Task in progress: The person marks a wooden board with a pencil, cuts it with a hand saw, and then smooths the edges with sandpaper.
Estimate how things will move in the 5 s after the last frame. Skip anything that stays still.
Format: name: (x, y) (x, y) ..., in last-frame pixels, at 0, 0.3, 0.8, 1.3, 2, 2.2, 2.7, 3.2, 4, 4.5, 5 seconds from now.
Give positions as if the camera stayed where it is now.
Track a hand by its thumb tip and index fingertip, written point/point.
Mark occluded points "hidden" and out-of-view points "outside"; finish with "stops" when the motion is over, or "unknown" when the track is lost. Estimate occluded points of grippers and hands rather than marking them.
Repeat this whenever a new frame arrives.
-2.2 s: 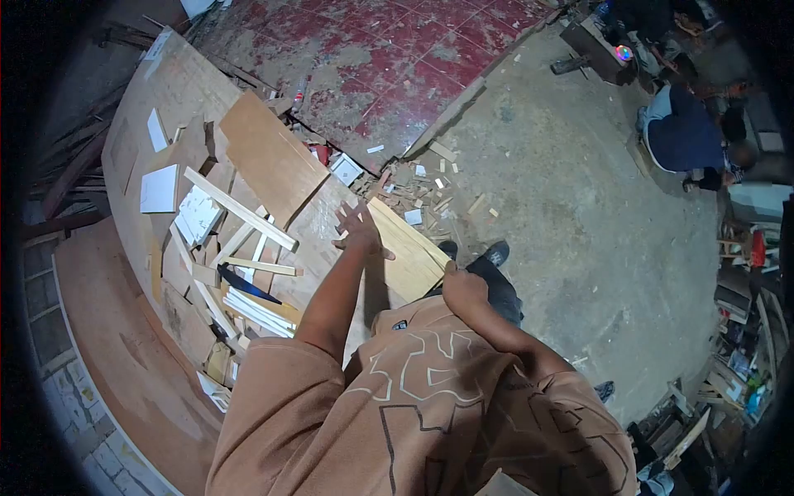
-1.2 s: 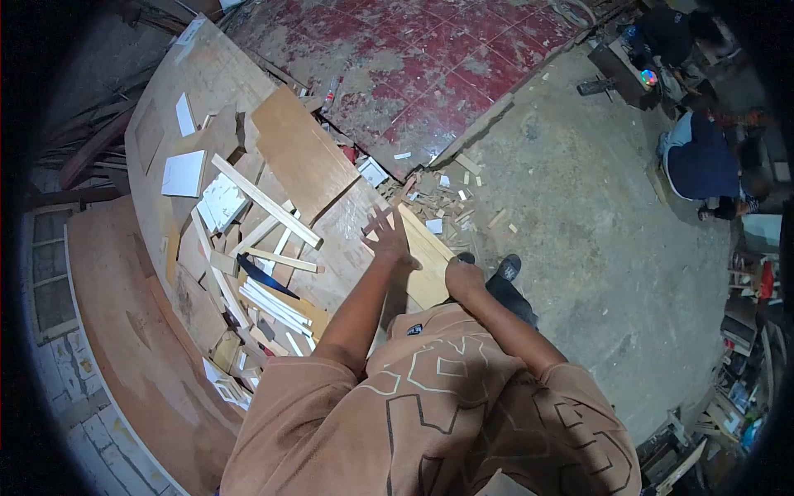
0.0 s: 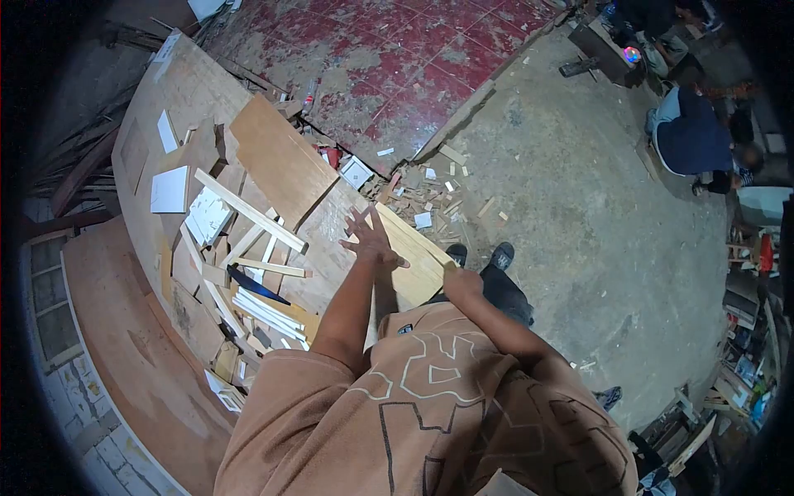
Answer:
hand saw: (442, 264) (455, 280) (451, 279) (449, 278) (447, 271) (456, 287) (456, 287) (457, 287) (444, 267) stops
right hand: (451, 278)/(452, 277) (469, 301)/(471, 301) (464, 295)/(467, 296) (462, 295)/(465, 296) (461, 284)/(464, 285) (474, 305)/(476, 306) (475, 307)/(477, 309) (476, 305)/(477, 305) (455, 277)/(457, 277) stops

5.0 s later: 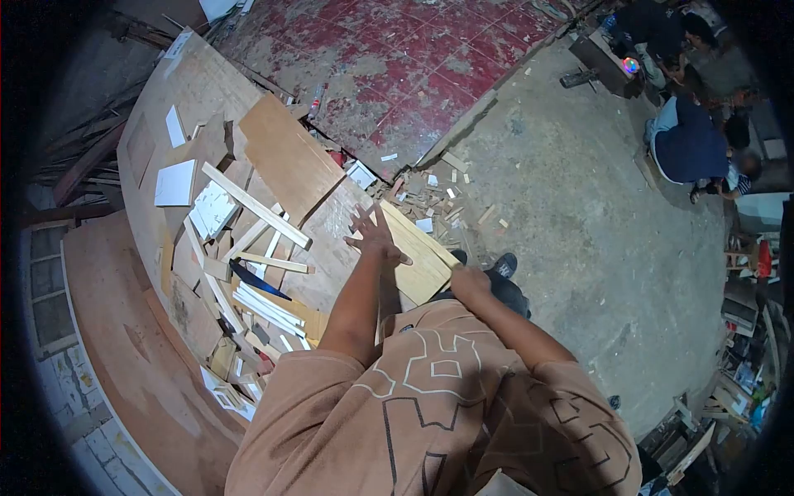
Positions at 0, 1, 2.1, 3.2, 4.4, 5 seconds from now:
hand saw: (448, 267) (444, 264) (457, 282) (462, 285) (458, 278) (446, 261)
right hand: (459, 276)/(459, 278) (453, 274)/(454, 276) (472, 294)/(474, 297) (478, 306)/(479, 306) (473, 298)/(476, 300) (454, 272)/(456, 272)

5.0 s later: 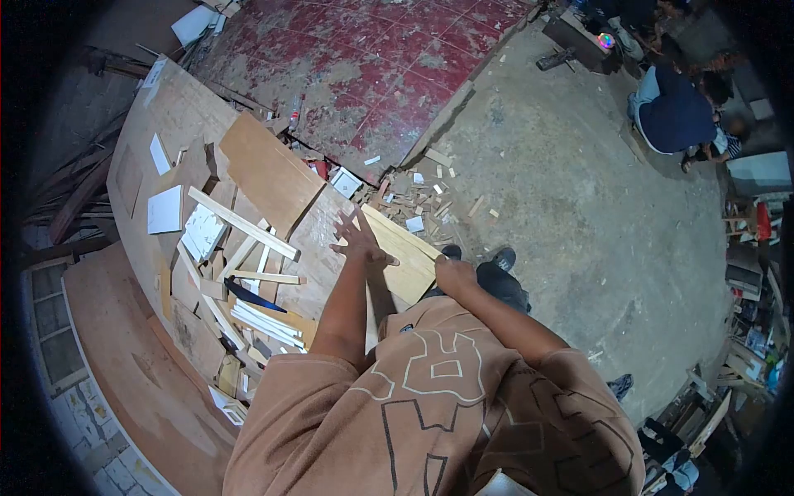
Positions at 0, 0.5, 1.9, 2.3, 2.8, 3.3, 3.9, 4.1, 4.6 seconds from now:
hand saw: (433, 258) (431, 258) (439, 266) (449, 275) (444, 271) (441, 271) (435, 263) (444, 270) (451, 274)
right hand: (442, 268)/(445, 268) (439, 266)/(441, 267) (449, 278)/(451, 280) (467, 291)/(468, 293) (456, 286)/(459, 288) (454, 287)/(456, 288) (446, 280)/(449, 281) (458, 279)/(458, 279) (467, 284)/(468, 284)

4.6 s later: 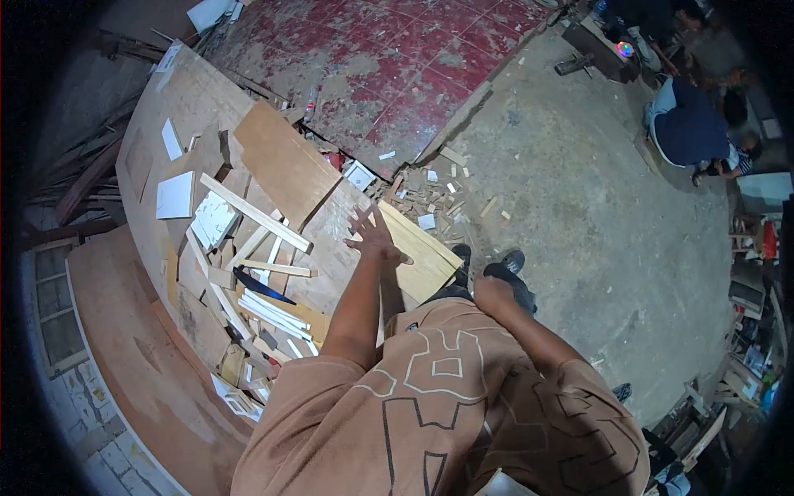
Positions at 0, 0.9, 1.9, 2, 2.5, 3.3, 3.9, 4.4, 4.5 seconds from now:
left hand: (411, 263)/(370, 205) (405, 237)/(378, 225) stops
right hand: (480, 286)/(480, 286) (483, 295)/(485, 297) (477, 290)/(481, 290) (459, 276)/(463, 278) (460, 274)/(464, 273) (481, 289)/(484, 290) (490, 295)/(494, 298) (494, 296)/(496, 295) (479, 290)/(483, 290)

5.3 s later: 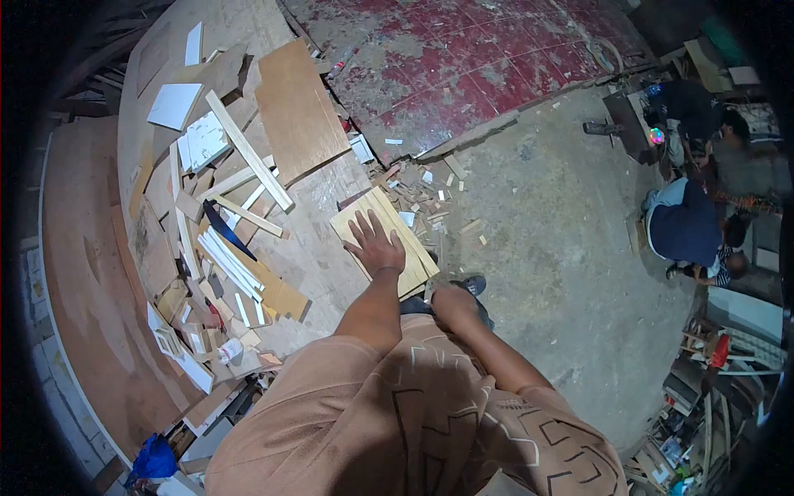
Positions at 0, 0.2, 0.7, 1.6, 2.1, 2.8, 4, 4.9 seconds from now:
right hand: (440, 297)/(442, 299) (453, 314)/(455, 315) (433, 295)/(436, 293) (449, 316)/(450, 314) (448, 313)/(449, 315) (454, 317)/(458, 315) (434, 292)/(435, 294) (449, 313)/(449, 318)

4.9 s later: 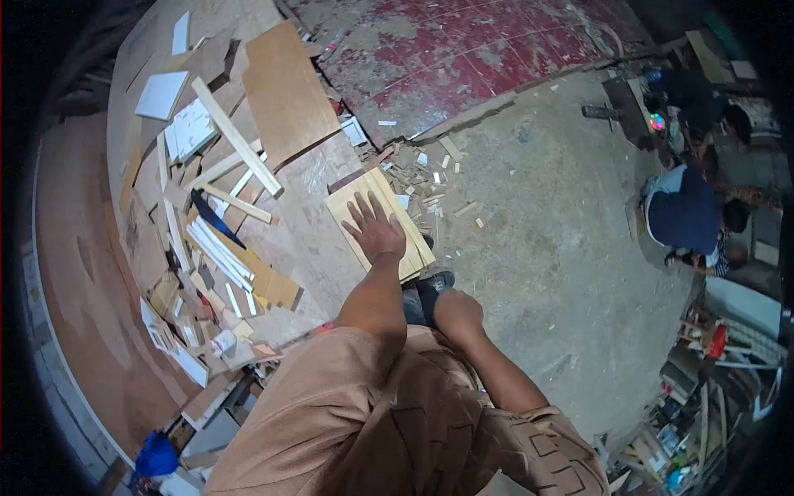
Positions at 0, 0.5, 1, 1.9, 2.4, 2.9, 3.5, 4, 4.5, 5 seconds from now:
hand saw: (432, 280) (444, 292) (429, 269) (426, 262) (424, 266) (431, 276) (426, 262) (428, 266) stops
right hand: (445, 300)/(445, 304) (461, 323)/(463, 321) (433, 280)/(435, 281) (431, 277)/(433, 277) (430, 277)/(433, 279) (438, 288)/(440, 287) (430, 275)/(431, 273) (434, 280)/(436, 281) (440, 289)/(443, 288) (433, 287)/(436, 284)

